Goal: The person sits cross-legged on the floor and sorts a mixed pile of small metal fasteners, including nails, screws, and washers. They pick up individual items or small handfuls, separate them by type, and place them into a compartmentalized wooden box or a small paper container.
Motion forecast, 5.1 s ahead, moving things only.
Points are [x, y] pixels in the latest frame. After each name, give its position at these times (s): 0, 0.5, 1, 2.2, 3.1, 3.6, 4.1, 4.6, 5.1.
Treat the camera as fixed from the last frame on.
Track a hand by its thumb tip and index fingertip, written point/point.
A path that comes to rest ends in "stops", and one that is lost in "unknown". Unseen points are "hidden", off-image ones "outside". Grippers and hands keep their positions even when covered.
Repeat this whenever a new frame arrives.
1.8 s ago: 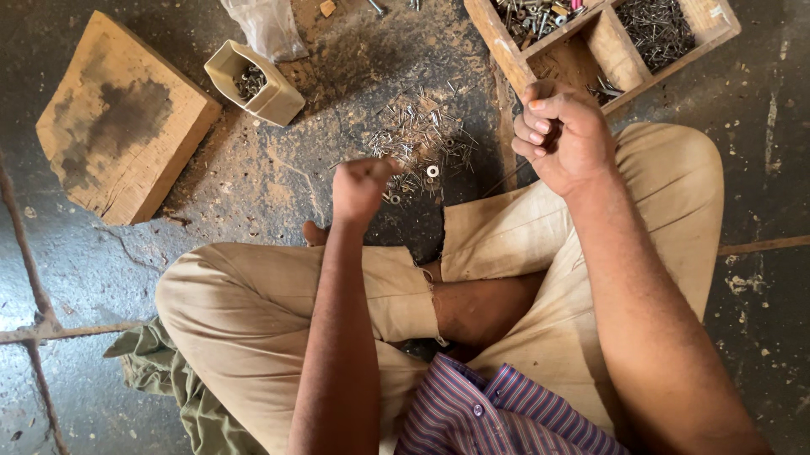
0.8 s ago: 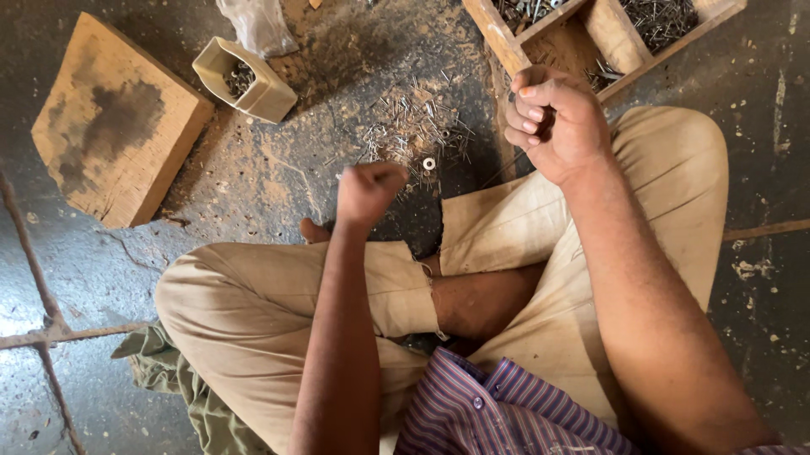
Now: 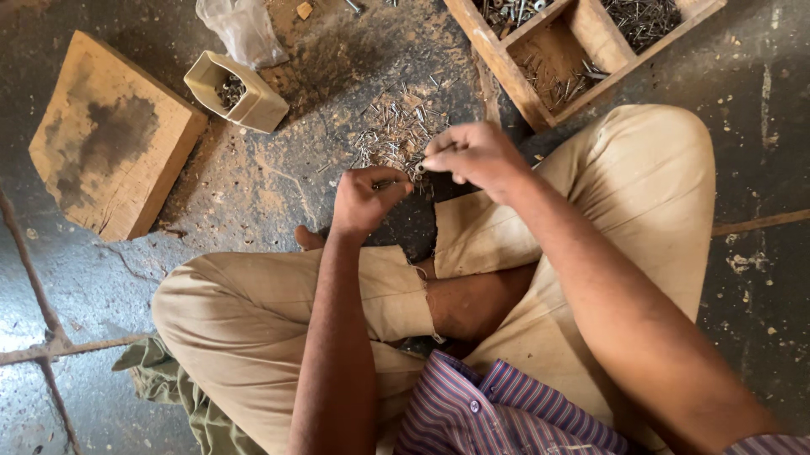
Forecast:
handful of dark screws: hidden hidden [468, 138] [468, 148] [471, 149] [474, 148] [478, 147] stops
left hand: [407, 187]/[405, 178] [366, 156]/[376, 166] [354, 170]/[360, 167] [372, 176]/[371, 177] [380, 188]/[380, 189] [347, 161]/[361, 166] [379, 178]/[377, 176] [369, 159]/[371, 162] [369, 161]/[371, 161]
right hand: [429, 165]/[431, 155] [420, 164]/[424, 152] [463, 123]/[455, 122] [452, 131]/[447, 133] [455, 131]/[451, 132] [458, 131]/[452, 131] [461, 129]/[455, 128] stops

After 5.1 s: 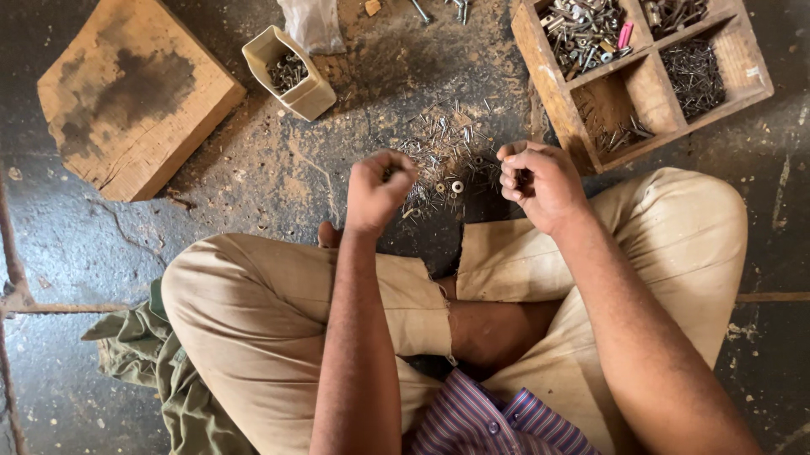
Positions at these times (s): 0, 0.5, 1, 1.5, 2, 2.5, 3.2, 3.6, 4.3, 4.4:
handful of dark screws: [524, 181] [473, 215] [448, 221] [217, 208] [223, 198] [232, 194] [242, 193] [245, 191] stops
left hand: [410, 171]/[411, 172] [450, 184]/[480, 189] [433, 182]/[444, 195] [175, 180]/[198, 190] [188, 167]/[213, 183] [201, 164]/[225, 183] [213, 163]/[234, 179] [215, 161]/[235, 179] [225, 159]/[247, 177] [226, 159]/[248, 177]
right hand: [513, 160]/[507, 158] [500, 187]/[493, 182] [506, 155]/[505, 147] [490, 159]/[489, 143] [503, 155]/[500, 146] [485, 165]/[488, 155] [496, 144]/[499, 134] [495, 145]/[496, 127] [468, 158]/[470, 145] [472, 154]/[470, 145]

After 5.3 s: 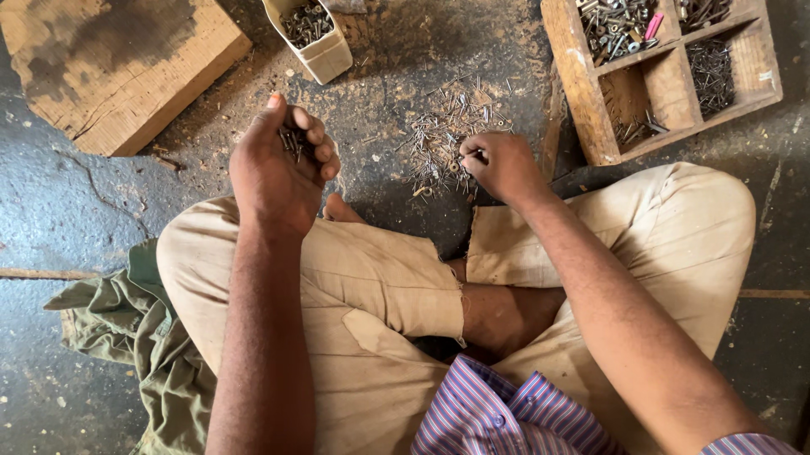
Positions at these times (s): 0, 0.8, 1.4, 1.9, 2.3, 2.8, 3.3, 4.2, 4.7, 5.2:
handful of dark screws: [292, 138] [291, 141] [302, 144] [451, 193] [453, 190] [451, 182] [447, 182] [451, 178] [390, 112] [314, 30]
small bunch of dark nails: [478, 155] [456, 168] [459, 162] [557, 125] [647, 73] [751, 13] [780, 0] hidden hidden hidden
left hand: [271, 100]/[296, 124] [265, 101]/[293, 123] [279, 102]/[307, 123] [451, 147]/[472, 178] [454, 149]/[469, 179] [452, 144]/[469, 173] [448, 145]/[465, 176] [449, 136]/[470, 165] [424, 148]/[446, 167] outside
right hand: [462, 161]/[462, 153] [436, 180]/[434, 169] [440, 178]/[438, 168] [529, 139]/[530, 124] [727, 9]/[734, 7] outside outside [609, 94]/[592, 82] [459, 201]/[444, 179] [580, 176]/[575, 164]

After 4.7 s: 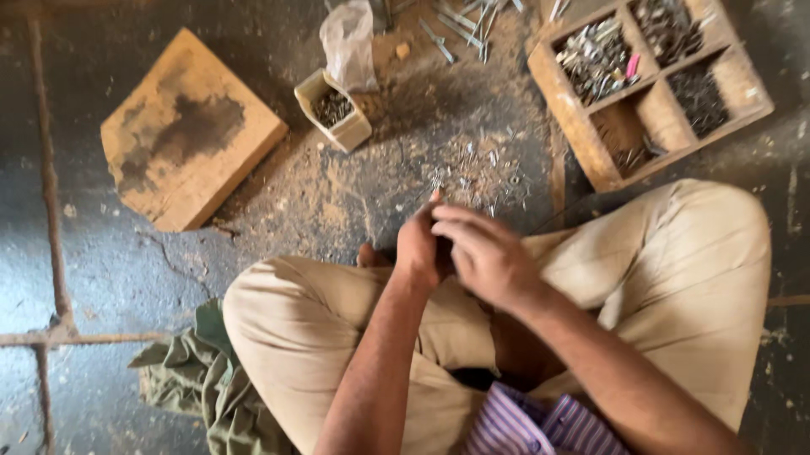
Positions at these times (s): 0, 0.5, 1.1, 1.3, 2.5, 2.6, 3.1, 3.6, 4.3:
handful of dark screws: [396, 168] [327, 114] hidden hidden hidden hidden hidden hidden hidden
pile of small mixed nails: [475, 174] [475, 174] [475, 174] [475, 174] [456, 175] [460, 175] [466, 164] [471, 169] [466, 173]
left hand: [430, 194]/[451, 208] [318, 65]/[327, 74] [444, 229]/[402, 179] [460, 238]/[429, 183] [434, 173]/[430, 159] [438, 170]/[433, 153] [443, 170]/[451, 163] [450, 176]/[446, 172] [408, 140]/[424, 146]
right hand: [457, 239]/[439, 222] [580, 202]/[573, 191] [537, 185]/[541, 152] [517, 176]/[516, 151] [487, 188]/[476, 161] [486, 187]/[476, 160] [475, 198]/[471, 187] [507, 164]/[496, 151] [504, 156]/[507, 145]

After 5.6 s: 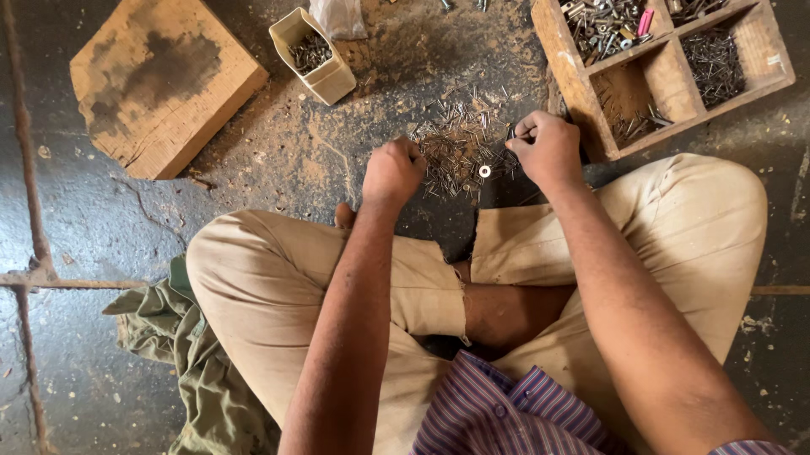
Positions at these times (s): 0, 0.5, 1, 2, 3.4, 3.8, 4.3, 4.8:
left hand: [413, 157]/[412, 157] [415, 143]/[415, 143] [419, 146]/[421, 154] [430, 136]/[414, 156] [446, 150]/[449, 158] [459, 160]/[467, 148] [456, 157]/[453, 155] [457, 161]/[457, 163]
right hand: [508, 143]/[518, 135] [505, 143]/[507, 137] [482, 175]/[486, 162] [464, 169]/[473, 161] [512, 128]/[513, 123] [497, 139]/[502, 129] [510, 127]/[512, 120] [499, 135]/[505, 125]

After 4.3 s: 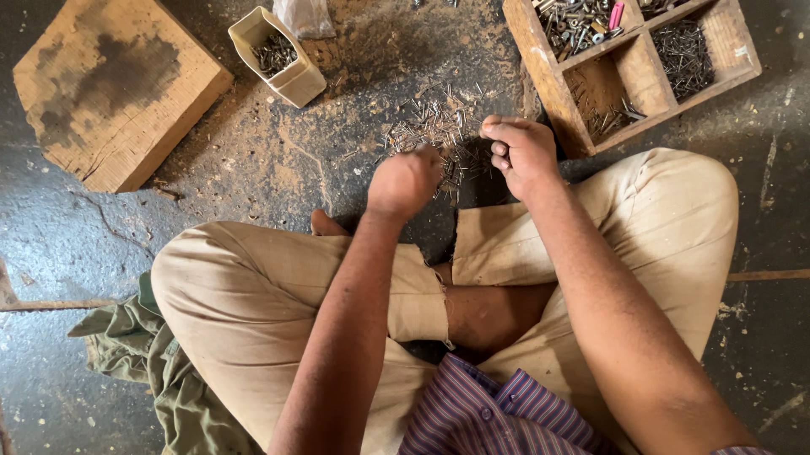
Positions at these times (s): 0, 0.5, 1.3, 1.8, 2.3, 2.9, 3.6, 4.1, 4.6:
few small silver screws: hidden hidden [409, 144] [410, 149] [414, 147] [422, 154] [430, 159] [432, 151] [444, 168]
left hand: [434, 162]/[431, 160] [435, 166]/[435, 167] [426, 140]/[424, 137] [425, 143]/[422, 138] [438, 142]/[431, 136] [445, 153]/[439, 151] [454, 159]/[453, 156] [444, 147]/[448, 148] [421, 143]/[451, 146]
right hand: [487, 131]/[489, 123] [476, 139]/[482, 129] [449, 165]/[464, 157] [581, 44]/[606, 46] unknown

